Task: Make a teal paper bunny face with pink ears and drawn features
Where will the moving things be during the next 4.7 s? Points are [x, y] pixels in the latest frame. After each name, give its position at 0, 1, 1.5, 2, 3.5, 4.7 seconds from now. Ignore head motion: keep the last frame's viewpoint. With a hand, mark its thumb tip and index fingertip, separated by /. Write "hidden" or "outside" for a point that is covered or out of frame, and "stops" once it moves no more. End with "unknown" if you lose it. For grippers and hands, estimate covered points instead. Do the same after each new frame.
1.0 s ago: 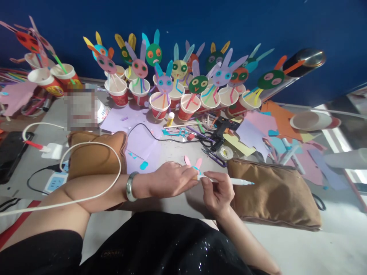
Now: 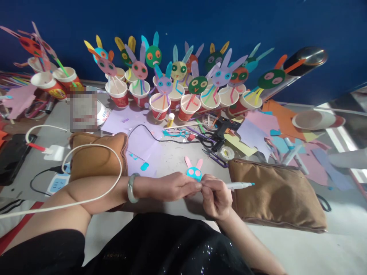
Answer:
white marker with orange-brown end: [231, 186] [219, 193] [213, 189] stops
left hand: [210, 185]/[187, 195] [184, 193]/[191, 177] [183, 191]/[191, 178] [183, 189]/[190, 175] [189, 191]/[189, 178] [187, 186]/[188, 180]
right hand: [202, 186]/[200, 188] [199, 190]/[204, 189] [194, 188]/[197, 186] [195, 186]/[196, 181] stops

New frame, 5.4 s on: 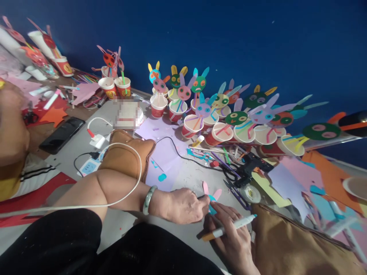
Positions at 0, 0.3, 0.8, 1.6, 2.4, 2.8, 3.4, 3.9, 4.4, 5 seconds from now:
white marker with orange-brown end: [230, 227] [229, 225] [231, 227] [233, 228] [240, 233] [234, 230] [230, 224] stops
right hand: [212, 216]/[210, 213] [212, 215]/[211, 212] [213, 216]/[211, 213] [213, 217]/[216, 221] [218, 218]/[222, 221] [213, 216]/[217, 216] [212, 214]/[212, 206] [213, 215]/[213, 212] [213, 214]/[212, 208] [213, 214]/[212, 205]

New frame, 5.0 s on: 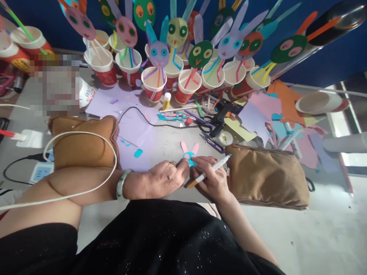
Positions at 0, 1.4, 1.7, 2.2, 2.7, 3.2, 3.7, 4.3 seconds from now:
white marker with orange-brown end: [210, 171] [213, 172] [213, 173] [226, 186] [225, 178] [221, 179] [212, 169] [207, 170]
right hand: [195, 168]/[192, 161] [196, 168]/[193, 166] [196, 169]/[192, 165] [213, 185]/[205, 165] [214, 170]/[215, 161] [206, 168]/[209, 164] [203, 163]/[200, 154] [198, 167]/[193, 156]

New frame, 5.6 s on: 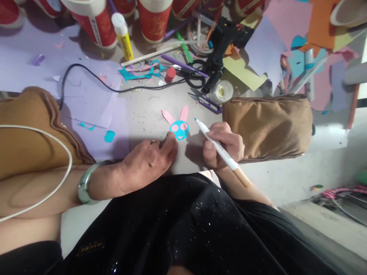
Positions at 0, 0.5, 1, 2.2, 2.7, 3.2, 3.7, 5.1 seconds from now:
white marker with orange-brown end: hidden [219, 154] [214, 152] [212, 154] [212, 157] [212, 157] [212, 158] [215, 162]

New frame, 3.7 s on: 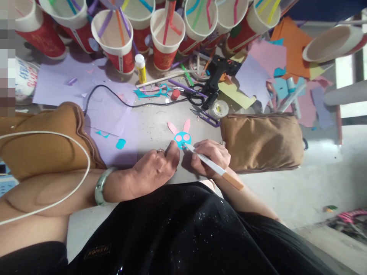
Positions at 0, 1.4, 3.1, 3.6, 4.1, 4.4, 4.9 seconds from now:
white marker with orange-brown end: [213, 166] [215, 169] [218, 163] [221, 158] [207, 155] stops
right hand: [193, 153]/[194, 154] [196, 153]/[197, 158] [196, 149]/[197, 151] [199, 147]/[200, 144] [188, 147]/[189, 145] [187, 147]/[188, 144] [185, 147]/[187, 144]

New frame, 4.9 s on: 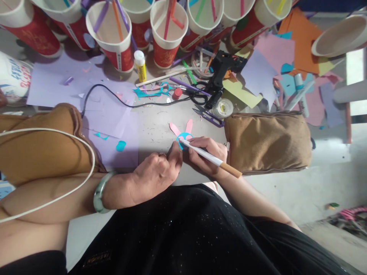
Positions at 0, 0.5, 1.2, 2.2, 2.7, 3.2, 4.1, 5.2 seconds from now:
right hand: [188, 149]/[189, 146] [187, 148]/[189, 146] [190, 147]/[191, 144] [191, 147]/[192, 145] [194, 145]/[196, 144] [207, 148]/[206, 146] [356, 105]/[359, 89] [331, 65]/[329, 66]

